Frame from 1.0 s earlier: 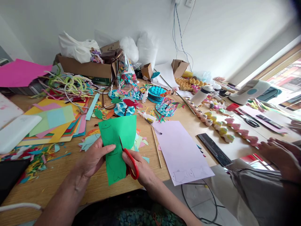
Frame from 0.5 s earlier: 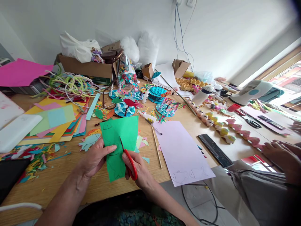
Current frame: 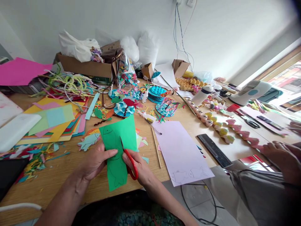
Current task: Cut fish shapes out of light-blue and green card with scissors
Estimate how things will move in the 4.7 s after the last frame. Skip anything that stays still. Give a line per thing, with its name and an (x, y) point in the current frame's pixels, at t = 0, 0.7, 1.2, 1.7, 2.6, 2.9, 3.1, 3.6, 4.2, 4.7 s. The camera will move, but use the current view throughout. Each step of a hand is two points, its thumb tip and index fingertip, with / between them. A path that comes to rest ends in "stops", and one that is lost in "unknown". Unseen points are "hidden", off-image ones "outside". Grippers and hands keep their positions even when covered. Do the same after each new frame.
red-handled scissors: (129, 159) (127, 161) (125, 160) (126, 162) (134, 158) (136, 155) (137, 155) (152, 164) stops
green card with fish drawing: (117, 151) (116, 154) (115, 154) (116, 160) (123, 167) (127, 162) (126, 164) (96, 134) (42, 117) (40, 113)
plain green card sheet: hidden hidden hidden hidden hidden (146, 139) (149, 139) (109, 110) (62, 114) (59, 112)
left hand: (121, 149)/(124, 139) (117, 140)/(116, 139) (116, 142)/(116, 143) (119, 149)/(120, 149) (129, 150)/(132, 149) (128, 146)/(131, 143) (129, 148)/(133, 149) (83, 122)/(88, 118) (42, 111)/(44, 112) (41, 106)/(43, 107)
right hand: (121, 153)/(126, 164) (118, 157)/(127, 166) (115, 157)/(127, 166) (117, 157)/(126, 167) (127, 153)/(132, 164) (130, 151)/(135, 160) (132, 149)/(135, 159) (145, 158)/(149, 171) stops

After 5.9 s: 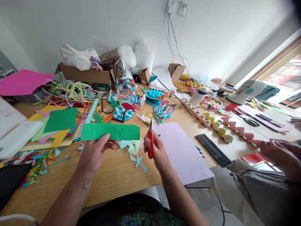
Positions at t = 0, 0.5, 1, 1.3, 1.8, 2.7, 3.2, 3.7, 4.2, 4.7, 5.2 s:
red-handled scissors: (150, 139) (134, 165) stops
green card with fish drawing: (111, 132) (115, 135) (117, 135) (116, 135) (117, 135) (118, 137) (119, 138) (119, 138) (120, 138) stops
left hand: (115, 135)/(110, 136) (119, 137)/(116, 134) (121, 138)/(117, 136) (120, 137)/(118, 135) (120, 138)/(119, 137) (122, 140)/(119, 145) (122, 142)/(118, 146) (123, 143)/(119, 148) (125, 142)/(120, 148) (124, 142)/(120, 151) (126, 143)/(121, 153)
right hand: (144, 138)/(147, 145) (126, 160)/(134, 170) (124, 161)/(134, 170) (124, 159)/(133, 169) (125, 158)/(132, 169) (126, 159)/(130, 171) (126, 158)/(129, 171) (124, 161)/(132, 171) stops

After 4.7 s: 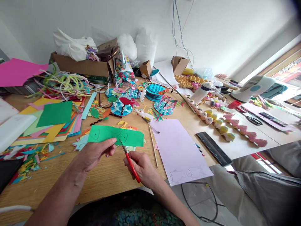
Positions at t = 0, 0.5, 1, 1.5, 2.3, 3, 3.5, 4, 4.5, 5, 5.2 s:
green card with fish drawing: (116, 135) (117, 136) (118, 137) (114, 138) (115, 147) (118, 140) (121, 143) (121, 144) (120, 145) (119, 149) (119, 150)
left hand: (120, 139)/(115, 149) (121, 141)/(116, 150) (123, 141)/(118, 150) (109, 136)/(110, 135) (114, 149)/(112, 150) (118, 140)/(114, 142) (124, 143)/(119, 146) (124, 146)/(119, 148) (123, 144)/(123, 146) (124, 148)/(126, 145) (124, 149)/(125, 146)
right hand: (121, 157)/(130, 168) (121, 157)/(129, 168) (124, 157)/(127, 167) (127, 157)/(134, 166) (127, 163)/(134, 168) (126, 157)/(127, 165) (127, 156)/(127, 164) (126, 156)/(129, 165) (125, 158)/(131, 168) stops

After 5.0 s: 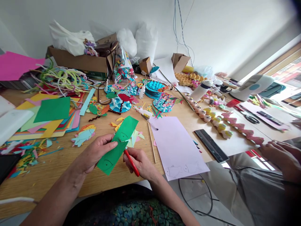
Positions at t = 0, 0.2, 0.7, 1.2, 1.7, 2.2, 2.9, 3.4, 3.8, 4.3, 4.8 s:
red-handled scissors: (130, 159) (130, 160) (139, 164) (147, 160) (150, 141) (152, 145) (144, 136) (154, 135) (151, 127) (145, 129) (136, 127)
green card with fish drawing: (117, 144) (117, 145) (126, 152) (131, 158) (128, 151) (121, 147) (130, 155) (127, 143) (128, 130) (112, 129) (116, 120)
small green card piece: hidden hidden hidden hidden (140, 144) (141, 147) (143, 151) (146, 146) stops
left hand: (123, 143)/(124, 141) (122, 144)/(124, 142) (134, 149)/(135, 149) (144, 150)/(143, 151) (139, 143)/(139, 143) (129, 137)/(130, 134) (135, 146)/(134, 141) (135, 137)/(134, 135) (120, 124)/(124, 125) (121, 131)/(118, 137) (121, 132)/(121, 133)
right hand: (122, 154)/(128, 163) (122, 155)/(129, 163) (131, 156)/(137, 166) (141, 152)/(142, 163) (139, 144)/(144, 141) (151, 152)/(153, 149) (144, 141)/(144, 136) (145, 135)/(148, 136) (140, 131)/(145, 127) (131, 130)/(135, 130) (123, 131)/(130, 129)

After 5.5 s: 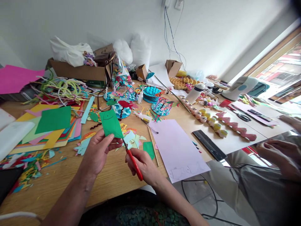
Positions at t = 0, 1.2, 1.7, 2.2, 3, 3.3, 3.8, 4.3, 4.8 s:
red-handled scissors: (132, 159) (133, 161) (136, 163) stops
green card with fish drawing: (111, 124) (115, 127) (118, 129) (119, 130) (121, 132) (121, 132) (121, 133) stops
left hand: (117, 134)/(116, 133) (119, 136)/(119, 135) (122, 139)/(122, 138) (123, 140)/(122, 139) (124, 141)/(124, 141) (125, 142)/(125, 141) (126, 141)/(125, 141) stops
right hand: (125, 155)/(130, 165) (125, 157)/(135, 167) (129, 158)/(135, 167) (129, 159)/(136, 168) stops

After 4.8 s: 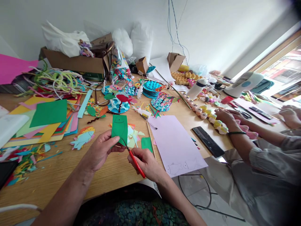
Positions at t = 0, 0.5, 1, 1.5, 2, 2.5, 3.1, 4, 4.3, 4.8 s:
green card with fish drawing: (119, 129) (120, 130) (118, 132) (118, 132) (119, 133) (120, 133) (120, 134) stops
right hand: (126, 156)/(133, 165) (127, 156)/(132, 165) (125, 158)/(135, 166) (125, 154)/(127, 164) (126, 152)/(125, 163) (126, 152)/(126, 163) stops

